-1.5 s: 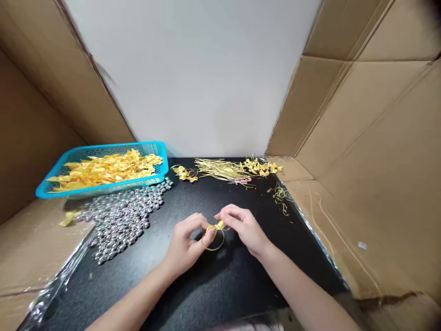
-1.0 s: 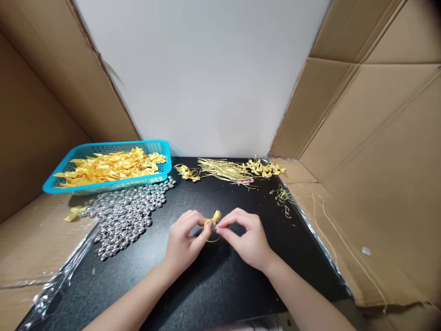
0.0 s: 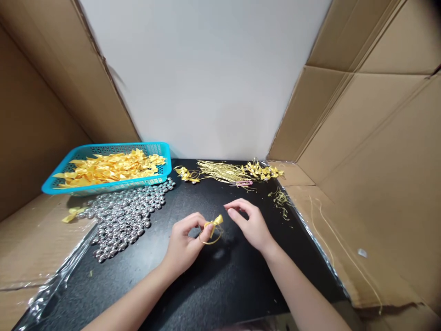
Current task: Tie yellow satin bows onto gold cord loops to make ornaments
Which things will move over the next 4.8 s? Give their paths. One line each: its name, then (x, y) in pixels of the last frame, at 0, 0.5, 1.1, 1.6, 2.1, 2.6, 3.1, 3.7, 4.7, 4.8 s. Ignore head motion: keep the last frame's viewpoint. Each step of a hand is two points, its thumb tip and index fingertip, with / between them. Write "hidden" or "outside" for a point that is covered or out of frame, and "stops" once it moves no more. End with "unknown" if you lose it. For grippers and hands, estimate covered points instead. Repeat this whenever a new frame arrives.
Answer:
yellow satin bow with gold cord loop and bell: (216, 223) (220, 231) (218, 231) (219, 230) (222, 230) (225, 233) (228, 241) (234, 254) (233, 249) (233, 248)
left hand: (213, 224)/(208, 237) (219, 227)/(219, 239) (221, 230)/(219, 239) (220, 229)/(219, 238) (219, 229)/(218, 238) (223, 234)/(221, 242) (228, 240)/(223, 250) (237, 254)/(227, 264) (235, 246)/(226, 258) (235, 247)/(226, 258)
right hand: (226, 212)/(222, 213) (220, 217)/(219, 224) (218, 220)/(218, 226) (216, 222)/(219, 222) (223, 213)/(225, 214) (224, 212)/(228, 213) (231, 205)/(233, 206) (233, 203)/(235, 204) stops

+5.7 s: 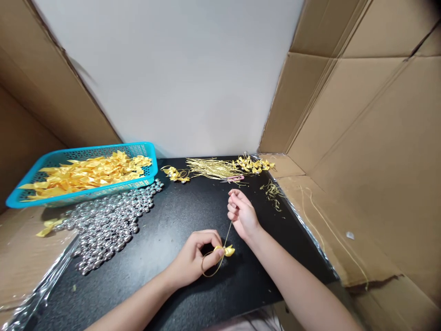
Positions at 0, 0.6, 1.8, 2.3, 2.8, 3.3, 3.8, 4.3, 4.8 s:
yellow satin bow with gold cord loop and bell: (225, 251) (224, 249) (226, 247) (227, 246) (225, 244) (224, 241) (211, 222) (213, 225) (213, 227)
left hand: (229, 251)/(221, 262) (228, 247)/(219, 260) (226, 245)/(223, 258) (222, 244)/(223, 255) (217, 243)/(220, 250) (214, 239)/(219, 244) (203, 234)/(210, 219) (211, 191)/(213, 197) (203, 189)/(208, 194)
right hand: (229, 192)/(232, 194) (231, 191)/(234, 192) (238, 188)/(241, 190) (252, 189)/(258, 190) (275, 211)/(287, 220) (267, 211)/(279, 231) (215, 190)/(215, 192) (222, 177)/(218, 176) (229, 179)/(231, 180)

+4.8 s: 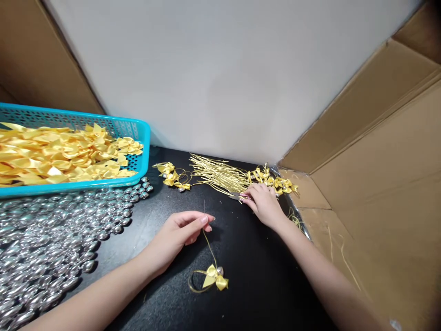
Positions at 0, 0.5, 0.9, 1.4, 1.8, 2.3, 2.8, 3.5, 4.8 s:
pink thread snips: (243, 198) (234, 234) (231, 247) (230, 242) (229, 239) (241, 197) (245, 197) stops
gold cord offcut: hidden hidden hidden hidden (203, 218) (208, 196) (233, 217) (264, 237) (273, 210)
left hand: (210, 217)/(214, 222) (209, 215)/(214, 222) (209, 215)/(213, 220) (209, 215)/(213, 220) (210, 216)/(214, 220) (214, 187)/(216, 193) (240, 219)/(229, 235) (256, 235)/(254, 238) (277, 206)/(265, 208)
right hand: (243, 198)/(244, 198) (233, 234)/(237, 240) (230, 249)/(233, 253) (225, 242)/(230, 247) (225, 239)/(229, 245) (241, 199)/(242, 198) (235, 208)/(228, 214) (273, 232)/(265, 237) (329, 294)/(325, 304)

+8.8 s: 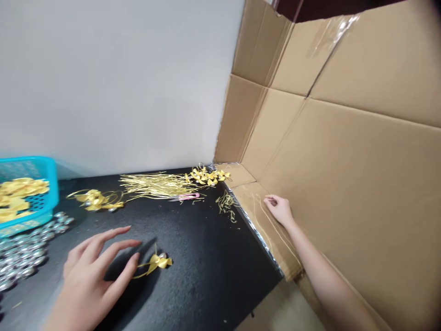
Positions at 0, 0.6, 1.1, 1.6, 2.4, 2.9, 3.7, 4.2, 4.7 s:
yellow satin bow with gold cord loop and bell: (159, 262) (159, 262) (161, 262) (154, 253) (155, 245) (150, 248) (147, 246) (151, 247) (153, 245)
left hand: (135, 255)/(141, 246) (147, 274)/(149, 264) (156, 262)/(159, 258) (160, 247)/(162, 254) (154, 245)/(161, 245) (155, 246)/(156, 252) (151, 245)/(154, 248) stops
right hand: (267, 196)/(267, 191) (171, 262)/(172, 254) (163, 253)/(165, 256) (158, 240)/(156, 248) (162, 237)/(155, 247) (157, 240)/(155, 244) (152, 241)/(156, 241) (155, 240)/(160, 243) (159, 241)/(158, 239)

